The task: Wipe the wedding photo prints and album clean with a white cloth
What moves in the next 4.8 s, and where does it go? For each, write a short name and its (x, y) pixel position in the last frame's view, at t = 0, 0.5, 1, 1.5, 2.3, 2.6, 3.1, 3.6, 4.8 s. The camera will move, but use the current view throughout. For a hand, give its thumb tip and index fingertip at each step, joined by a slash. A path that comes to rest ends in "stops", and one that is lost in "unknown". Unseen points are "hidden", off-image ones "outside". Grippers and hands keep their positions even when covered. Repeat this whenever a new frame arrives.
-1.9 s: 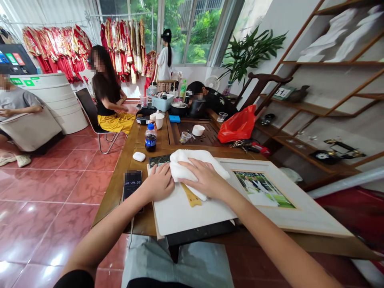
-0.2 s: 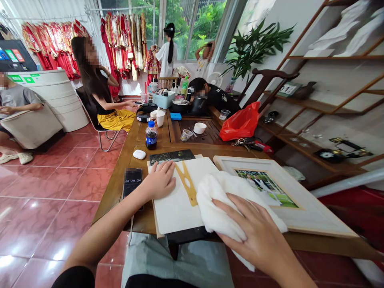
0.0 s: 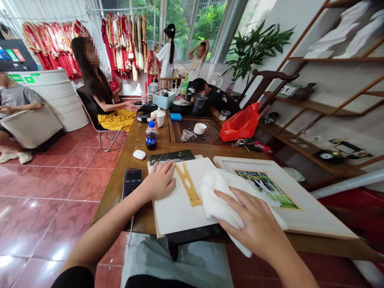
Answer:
white cloth: (235, 202) (205, 168) (217, 187) (212, 206) (197, 169) (203, 180) (203, 203) (183, 210) (205, 168)
right hand: (219, 215)/(215, 193) (192, 174)/(191, 159) (207, 202)/(201, 181) (207, 239)/(191, 208) (182, 181)/(179, 164) (189, 199)/(184, 179) (194, 235)/(180, 205) (177, 258)/(160, 218) (192, 177)/(191, 162)

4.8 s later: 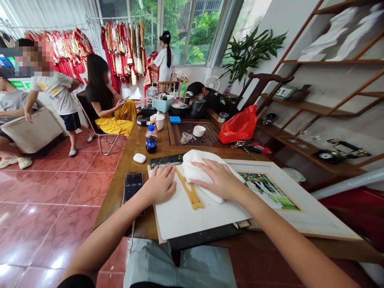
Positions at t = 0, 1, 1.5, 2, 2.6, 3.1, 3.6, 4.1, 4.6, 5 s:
white cloth: (206, 171) (232, 210) (211, 198) (198, 171) (216, 198) (194, 211) (198, 211) (233, 209) (209, 174) (202, 171)
right hand: (193, 180)/(192, 164) (218, 232)/(209, 205) (198, 220)/(188, 195) (180, 181)/(178, 164) (205, 220)/(194, 195) (190, 253)/(171, 218) (194, 252)/(176, 217) (221, 228)/(211, 203) (195, 183)/(194, 166) (185, 179)/(183, 164)

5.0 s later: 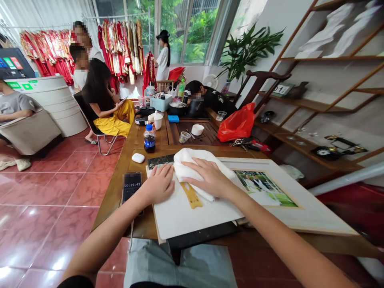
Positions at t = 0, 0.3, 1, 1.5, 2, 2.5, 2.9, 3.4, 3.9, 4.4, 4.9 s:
white cloth: (200, 170) (200, 171) (223, 207) (206, 174) (219, 192) (215, 185) (208, 170) (233, 201) (227, 207) (196, 213) (224, 209)
right hand: (183, 178)/(181, 164) (183, 183)/(181, 167) (212, 231)/(200, 204) (189, 185)/(187, 167) (207, 209)/(200, 187) (206, 198)/(199, 180) (195, 178)/(193, 163) (223, 216)/(214, 194) (213, 230)/(202, 204) (189, 249)/(172, 217) (213, 233)/(201, 207)

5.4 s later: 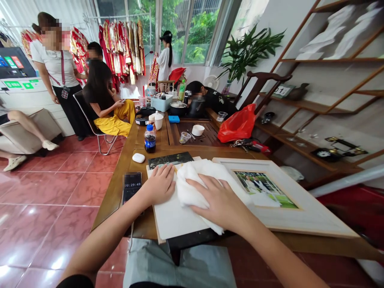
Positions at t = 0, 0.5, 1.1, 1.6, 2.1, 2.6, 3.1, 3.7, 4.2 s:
white cloth: (208, 188) (199, 171) (220, 199) (206, 171) (221, 192) (218, 185) (214, 176) (232, 200) (209, 173)
right hand: (192, 202)/(186, 181) (185, 182)/(181, 165) (211, 219)/(198, 194) (190, 181)/(188, 164) (209, 208)/(202, 187) (209, 197)/(204, 179) (204, 185)/(201, 169) (218, 213)/(211, 191) (188, 178)/(187, 164)

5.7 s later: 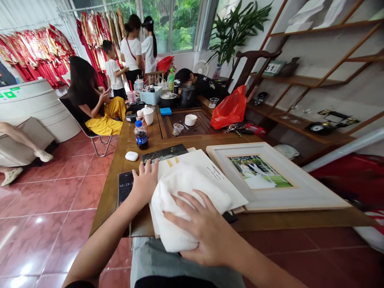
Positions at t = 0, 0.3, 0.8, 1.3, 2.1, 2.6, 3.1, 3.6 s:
white cloth: (185, 204) (211, 198) (212, 198) (210, 200) (201, 162) (219, 186) (189, 209) (228, 196)
left hand: (164, 178)/(158, 160) (168, 176)/(161, 160) (169, 176)/(164, 162) (169, 177)/(166, 162) (169, 177)/(171, 166) stops
right hand: (175, 253)/(162, 213) (201, 230)/(189, 202) (196, 226)/(185, 201) (202, 230)/(188, 203) (185, 172)/(183, 156) (210, 204)/(199, 185) (189, 253)/(168, 220) (217, 217)/(205, 194)

